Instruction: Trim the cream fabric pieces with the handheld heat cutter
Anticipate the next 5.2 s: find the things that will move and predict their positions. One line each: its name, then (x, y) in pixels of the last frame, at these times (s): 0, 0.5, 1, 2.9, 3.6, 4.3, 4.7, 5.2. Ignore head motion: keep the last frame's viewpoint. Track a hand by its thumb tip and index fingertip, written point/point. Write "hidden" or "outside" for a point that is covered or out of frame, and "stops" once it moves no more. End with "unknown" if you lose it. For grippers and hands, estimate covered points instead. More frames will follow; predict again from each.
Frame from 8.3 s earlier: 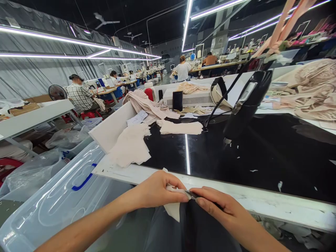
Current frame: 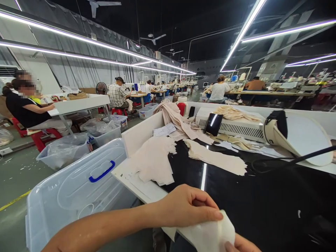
black handheld heat cutter: hidden (320, 194) (320, 194) (325, 170) (321, 167) (316, 167) (315, 167) (312, 167)
cream fabric piece: (207, 233) (214, 210) (204, 198) (210, 222) (210, 220) (204, 216) stops
left hand: (235, 223)/(217, 220) (187, 197)/(194, 201) (175, 197)/(182, 198) (242, 228)/(237, 231) (237, 228)/(241, 229) (233, 227)/(240, 225) (235, 225)/(240, 222) (237, 223)/(239, 222)

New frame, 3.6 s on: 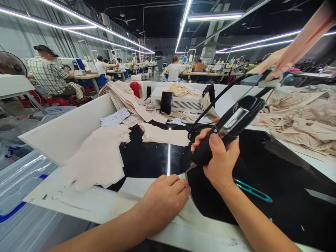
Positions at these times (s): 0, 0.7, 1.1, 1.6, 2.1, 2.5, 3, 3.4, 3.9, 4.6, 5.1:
black handheld heat cutter: (228, 129) (226, 129) (225, 130) (223, 131) (232, 128) (225, 131) (223, 131) (224, 131) (220, 132) (220, 129) (248, 141)
cream fabric piece: (165, 195) (159, 195) (159, 195) (158, 195) (158, 195) (158, 195) (158, 195) (157, 195) (158, 195) (162, 193) (149, 184)
left hand: (184, 192)/(187, 191) (181, 193)/(186, 188) (181, 192)/(185, 187) (182, 190)/(184, 187) (183, 192)/(185, 186) (182, 191)/(185, 186) (181, 191)/(185, 185) (180, 191)/(185, 186) (182, 191)/(186, 184) (183, 190)/(182, 185) (166, 184)/(170, 176)
right hand: (208, 131)/(212, 130) (200, 135)/(208, 133) (200, 135)/(207, 134) (200, 135)/(207, 136) (207, 133)/(212, 133) (201, 136)/(207, 134) (199, 136)/(206, 135) (200, 135)/(206, 134) (195, 135)/(203, 135) (194, 136)/(205, 133) (213, 146)/(222, 139)

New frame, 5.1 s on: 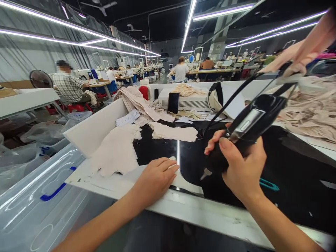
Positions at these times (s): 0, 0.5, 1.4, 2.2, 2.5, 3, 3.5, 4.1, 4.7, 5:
black handheld heat cutter: (247, 130) (255, 136) (251, 135) (252, 133) (250, 135) (251, 135) (261, 137) (258, 139) (263, 140) (266, 143)
left hand: (175, 174)/(180, 168) (198, 198)/(198, 192) (195, 197)/(195, 187) (193, 196)/(193, 186) (193, 197)/(194, 186) (194, 197)/(194, 186) (195, 196)/(194, 185) (194, 195)/(194, 184) (188, 193)/(190, 190) (188, 189)/(188, 185)
right hand: (215, 136)/(226, 131) (222, 144)/(229, 138) (220, 142)/(228, 138) (220, 139)/(228, 137) (218, 141)/(226, 138) (220, 141)/(228, 137) (223, 143)/(233, 135) (224, 144)/(232, 140) (227, 147)/(238, 140) (228, 147)/(239, 140)

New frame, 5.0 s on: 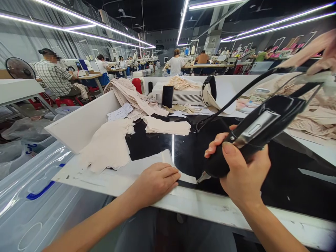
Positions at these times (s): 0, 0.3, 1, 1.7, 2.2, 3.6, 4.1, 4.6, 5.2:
black handheld heat cutter: (253, 134) (255, 133) (228, 123) (246, 123) (246, 125) hidden hidden hidden (224, 121)
cream fabric piece: (154, 165) (154, 165) (155, 165) (155, 165) (154, 164) (165, 165) (172, 169) (169, 180) (158, 181)
left hand: (180, 181)/(180, 177) (180, 183)/(182, 177) (181, 184)/(184, 179) (181, 183)/(184, 179) (180, 182)/(183, 178) (175, 178)/(175, 173) (176, 181)/(168, 182) (175, 173)/(175, 171) (178, 176)/(187, 160)
right hand: (218, 139)/(229, 132) (219, 140)/(232, 132) (200, 130)/(212, 125) (209, 130)/(224, 127) (212, 132)/(227, 125) unknown

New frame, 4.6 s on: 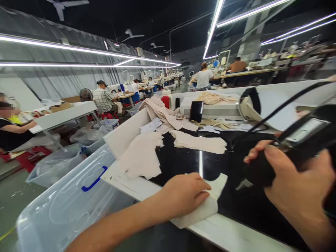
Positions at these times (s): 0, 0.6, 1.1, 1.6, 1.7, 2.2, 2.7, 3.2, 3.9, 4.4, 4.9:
black handheld heat cutter: hidden (278, 142) (254, 138) (242, 140) (239, 139) (237, 139) (250, 140) (249, 139) (247, 137) (248, 140) (253, 144)
cream fabric piece: (202, 203) (188, 201) (186, 203) stops
left hand: (209, 197)/(209, 194) (213, 202)/(225, 184) (207, 202)/(210, 182) (208, 202)/(207, 183) (207, 201)/(207, 183) (206, 199)/(202, 188) (205, 200)/(198, 188) (204, 200)/(197, 187) (204, 200)/(199, 190) (204, 200)/(198, 189) (205, 200)/(201, 189)

